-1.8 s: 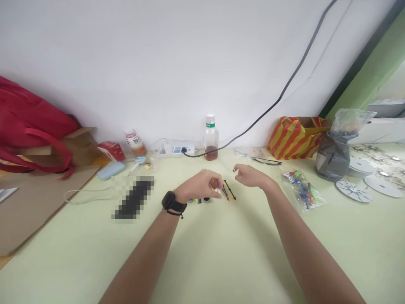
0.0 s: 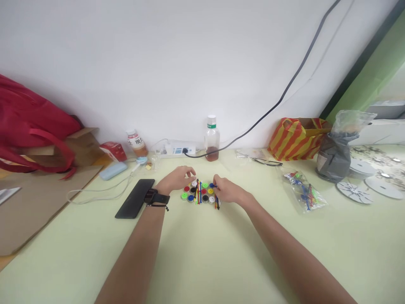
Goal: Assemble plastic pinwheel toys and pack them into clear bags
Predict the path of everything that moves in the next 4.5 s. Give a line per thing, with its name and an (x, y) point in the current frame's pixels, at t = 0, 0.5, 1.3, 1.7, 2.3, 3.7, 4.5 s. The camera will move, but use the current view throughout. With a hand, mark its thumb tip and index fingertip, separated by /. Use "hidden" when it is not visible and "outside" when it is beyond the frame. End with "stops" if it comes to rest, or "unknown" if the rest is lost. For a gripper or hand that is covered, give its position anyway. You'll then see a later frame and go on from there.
clear plastic parts bag: (297, 183) (297, 183) (287, 179) (283, 178) (258, 192) (271, 160) hidden
red plastic disc: hidden hidden hidden hidden hidden (226, 200) (225, 178)
left hand: (198, 177)/(196, 177) (199, 192)/(202, 181) (203, 205)/(207, 186) (243, 231)/(249, 217) (232, 197)/(233, 198) (235, 191)/(236, 189) (233, 190)/(228, 185)
right hand: (216, 188)/(215, 187) (208, 198)/(206, 182) (290, 176)/(293, 171) (286, 176)/(286, 172) (261, 181)/(257, 176) (271, 159)/(269, 157) (262, 195)/(259, 189)

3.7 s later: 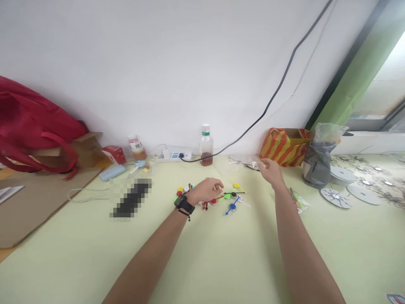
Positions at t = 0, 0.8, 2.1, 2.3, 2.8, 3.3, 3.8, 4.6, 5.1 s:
red plastic disc: (213, 201) (212, 181) (212, 190) stops
red plastic stick: hidden (215, 179) (222, 187) (223, 187) (227, 185) (225, 183) (224, 182) hidden hidden
blue plastic disc: (232, 206) (232, 206) hidden hidden (221, 174) (222, 192) (220, 191) (219, 190) (218, 188)
blue plastic stick: (232, 207) (232, 207) (232, 207) (232, 201) (222, 175) (225, 183) (227, 189) (227, 187) (225, 185)
left hand: (222, 193)/(224, 191) (219, 190)/(215, 186) (215, 196)/(215, 194) (216, 186)/(217, 184) (223, 179)/(224, 175) (223, 196)/(225, 193) (216, 194)/(220, 192) (220, 191)/(223, 192) (219, 191)/(221, 191)
right hand: (256, 165)/(255, 163) (245, 197)/(243, 192) (233, 209)/(232, 203) (232, 204)/(230, 201) (223, 175)/(222, 174) (229, 186)/(225, 184) (231, 188)/(228, 186) (227, 191)/(227, 189) (230, 190)/(228, 190)

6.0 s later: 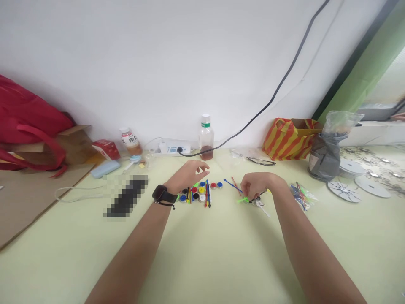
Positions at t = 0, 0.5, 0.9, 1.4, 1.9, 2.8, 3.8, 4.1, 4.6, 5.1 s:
green plastic disc: (246, 199) (223, 171) (220, 184) hidden hidden (216, 192) stops
green plastic stick: (243, 200) (225, 170) (233, 166) hidden hidden hidden hidden hidden hidden hidden
black plastic disc: (257, 197) (257, 197) (257, 197) (257, 197) (259, 193) (225, 177) (223, 191) stops
black plastic stick: (257, 196) (257, 196) (257, 196) (257, 196) (260, 193) hidden (232, 189) stops
white plastic disc: (259, 203) (259, 203) (259, 203) (259, 203) (259, 203) (259, 203) (261, 199) (250, 188) (227, 164) (223, 197)
white plastic stick: (264, 209) (264, 209) (264, 209) (264, 209) hidden hidden (263, 202) (263, 200) (228, 164) (225, 202)
left hand: (210, 172)/(210, 171) (225, 177)/(226, 169) (222, 189)/(221, 187) (220, 198)/(221, 190) (219, 195)/(218, 188) (227, 184)/(223, 184) (228, 197)/(226, 191) (225, 182)/(226, 177) (229, 172)/(231, 162) (223, 201)/(226, 198)
right hand: (253, 202)/(249, 199) (226, 174)/(227, 172) (235, 174)/(230, 172) (254, 191)/(248, 187) (261, 196)/(256, 193) (226, 181)/(228, 182) (263, 202)/(262, 196) (265, 198)/(263, 195) (226, 166)/(232, 163) (226, 199)/(226, 197)

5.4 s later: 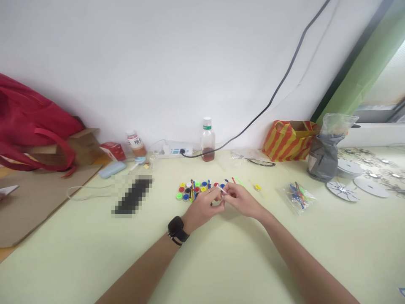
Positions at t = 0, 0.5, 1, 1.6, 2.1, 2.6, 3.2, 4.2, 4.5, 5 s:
white plastic disc: (221, 192) (222, 209) (212, 207) stops
white plastic stick: (222, 191) (227, 191) (232, 192) (232, 192) (232, 192) (232, 192) hidden hidden hidden hidden
yellow plastic disc: (258, 187) (258, 187) (259, 181) (225, 196) (224, 199) (223, 202) (219, 201) stops
yellow plastic stick: (259, 189) (259, 189) (258, 181) (226, 195) (230, 181) (229, 195) hidden hidden hidden hidden
left hand: (221, 203)/(219, 207) (219, 208)/(222, 207) (219, 202)/(223, 199) (224, 204)/(228, 200) (226, 209)/(229, 213) (223, 204)/(226, 205) (219, 198)/(221, 190) (214, 198)/(216, 186) (213, 194)/(213, 182) (207, 197)/(209, 183)
right hand: (226, 197)/(227, 197) (231, 190)/(228, 183) (261, 186)/(258, 186) (228, 201)/(226, 199) (236, 188)/(233, 185) (241, 186)/(237, 183) (231, 194)/(231, 198) (219, 198)/(217, 187) (220, 196)/(217, 185) (209, 197)/(210, 182)

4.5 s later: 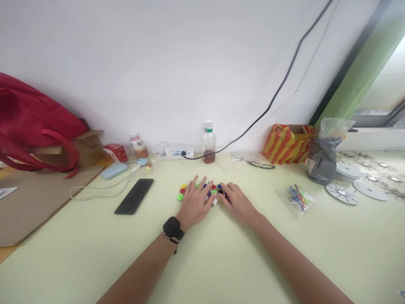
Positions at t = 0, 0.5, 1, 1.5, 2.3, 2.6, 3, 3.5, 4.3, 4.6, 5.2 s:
clear plastic parts bag: (298, 198) (298, 198) (298, 198) (282, 191) (263, 183) (261, 176) (265, 171) hidden hidden hidden hidden
left hand: (214, 194)/(215, 182) (208, 197)/(210, 183) (199, 193)/(201, 179) (195, 192)/(197, 177) (225, 197)/(227, 184) (240, 202)/(238, 203) (236, 205)/(234, 205) (223, 181)/(223, 181) (230, 187)/(231, 186) (227, 184)/(229, 183) (236, 204)/(230, 203)
right hand: (222, 195)/(219, 186) (210, 197)/(211, 183) (231, 185)/(231, 172) unknown

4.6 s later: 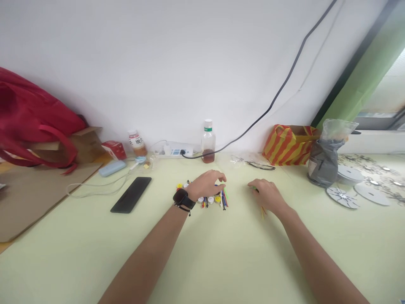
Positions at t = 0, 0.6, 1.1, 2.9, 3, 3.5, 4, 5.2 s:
black plastic disc: hidden hidden hidden hidden hidden (258, 179) (240, 183) (237, 193)
black plastic stick: hidden hidden hidden hidden hidden (255, 177) (242, 181) (242, 192)
left hand: (224, 186)/(226, 184) (233, 206)/(227, 205) (233, 210)/(234, 201) (236, 195)/(236, 195) (237, 197)/(238, 197) (235, 190)/(238, 182) (240, 190)/(242, 192) (235, 192)/(237, 188)
right hand: (253, 190)/(247, 190) (249, 178)/(248, 180) (249, 175)/(251, 182) unknown

